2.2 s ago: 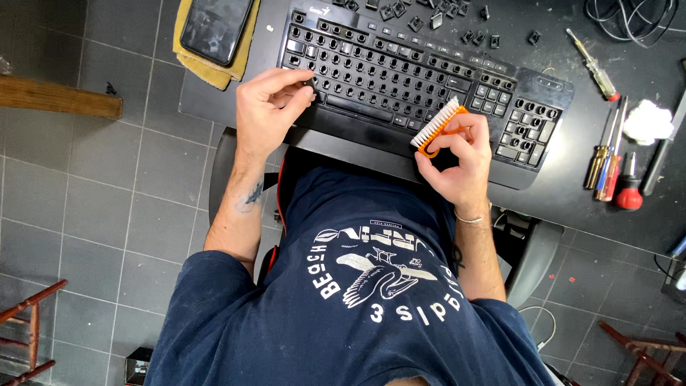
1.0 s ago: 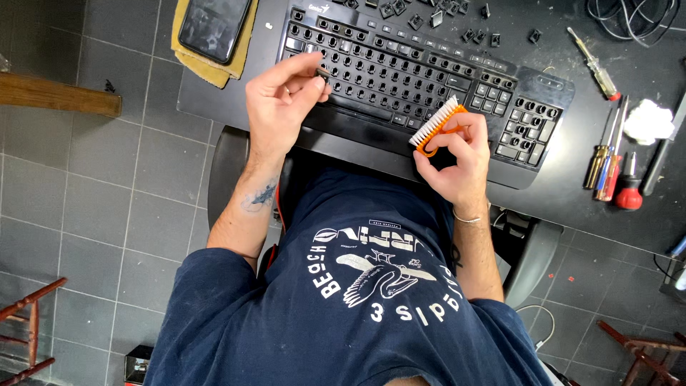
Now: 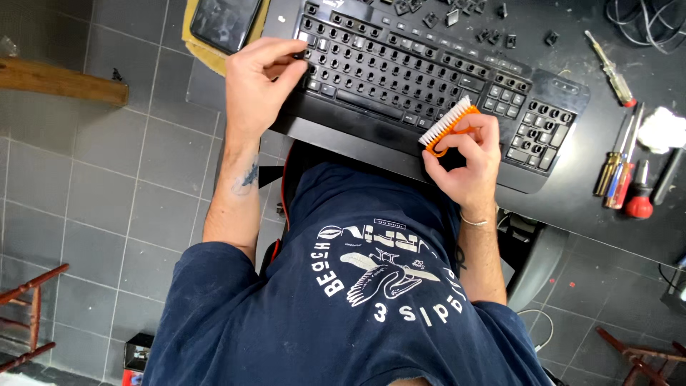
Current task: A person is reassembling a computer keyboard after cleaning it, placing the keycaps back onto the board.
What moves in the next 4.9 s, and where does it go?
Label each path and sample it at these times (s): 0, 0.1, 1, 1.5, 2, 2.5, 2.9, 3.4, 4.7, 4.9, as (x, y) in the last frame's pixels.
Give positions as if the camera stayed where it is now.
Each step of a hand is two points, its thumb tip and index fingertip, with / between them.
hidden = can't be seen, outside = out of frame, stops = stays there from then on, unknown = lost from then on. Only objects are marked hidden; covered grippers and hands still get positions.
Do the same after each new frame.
black keycap: (303, 55) (307, 59) (314, 59) (311, 66) (311, 67) (311, 67) hidden hidden hidden hidden
left hand: (301, 63)/(307, 44) (306, 69)/(311, 48) (307, 63)/(316, 57) (309, 75)/(315, 49) (302, 72)/(316, 61) (309, 73)/(318, 58) (314, 69)/(321, 51) (311, 67)/(315, 64) outside unknown

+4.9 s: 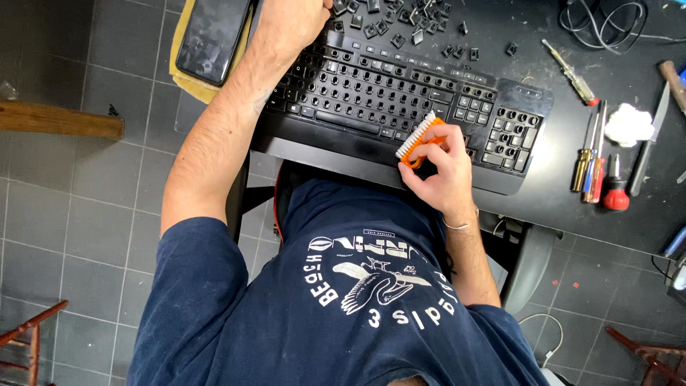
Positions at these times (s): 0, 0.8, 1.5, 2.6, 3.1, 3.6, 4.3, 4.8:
orange brush with white bristles: (421, 138) (422, 139) (422, 139) (423, 139) (422, 140) (423, 140) (398, 178) (385, 185)
black keycap: hidden (327, 20) (352, 37) hidden hidden hidden hidden hidden
right hand: (404, 159)/(413, 160) (405, 161)/(413, 162) (404, 159)/(413, 161) (403, 161)/(414, 159) (402, 162)/(413, 160) (405, 161)/(414, 163) (381, 198)/(388, 197) (371, 206)/(377, 207)

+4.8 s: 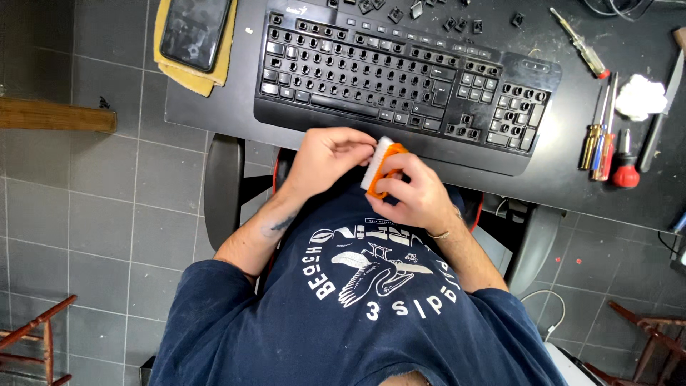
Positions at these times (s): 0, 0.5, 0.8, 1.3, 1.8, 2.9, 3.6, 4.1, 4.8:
orange brush with white bristles: (384, 166) (386, 160) (378, 171) (399, 154) (389, 159) (385, 170) (413, 148) (392, 161) (498, 107)
black keycap: (374, 148) (374, 150) (374, 147) (374, 146) (380, 142) (382, 135) (388, 145) (384, 138) (426, 119)
left hand: (373, 151)/(377, 139) (372, 151)/(377, 140) (373, 148)/(377, 135) (370, 155)/(368, 141) (377, 150)/(377, 133) (379, 140)/(377, 126) (387, 151)/(381, 144) (384, 147)/(377, 141) (418, 119)/(429, 111)
right hand: (370, 188)/(376, 189) (371, 181)/(377, 185) (367, 191)/(373, 193) (380, 174)/(387, 176) (373, 180)/(382, 182) (374, 188)/(387, 192) (386, 171)/(393, 169) (373, 183)/(379, 184) (470, 121)/(483, 128)

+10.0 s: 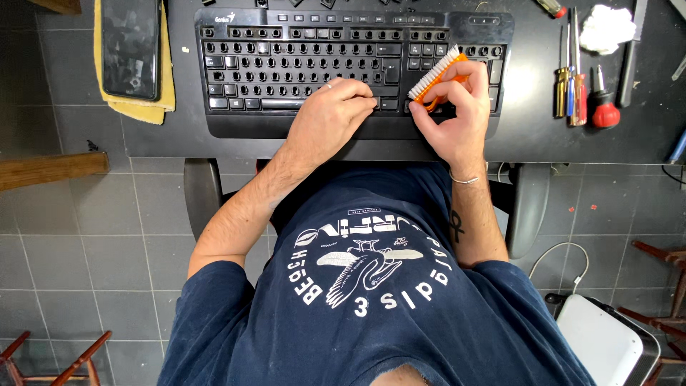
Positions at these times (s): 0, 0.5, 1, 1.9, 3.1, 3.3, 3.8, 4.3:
black keycap: hidden hidden hidden hidden hidden outside (294, 39) (281, 47)
left hand: (374, 105)/(373, 105) (375, 108)/(373, 107) (374, 106)/(372, 111) (375, 129)/(373, 104) outside outside (306, 42)/(305, 26) (285, 56)/(291, 26)

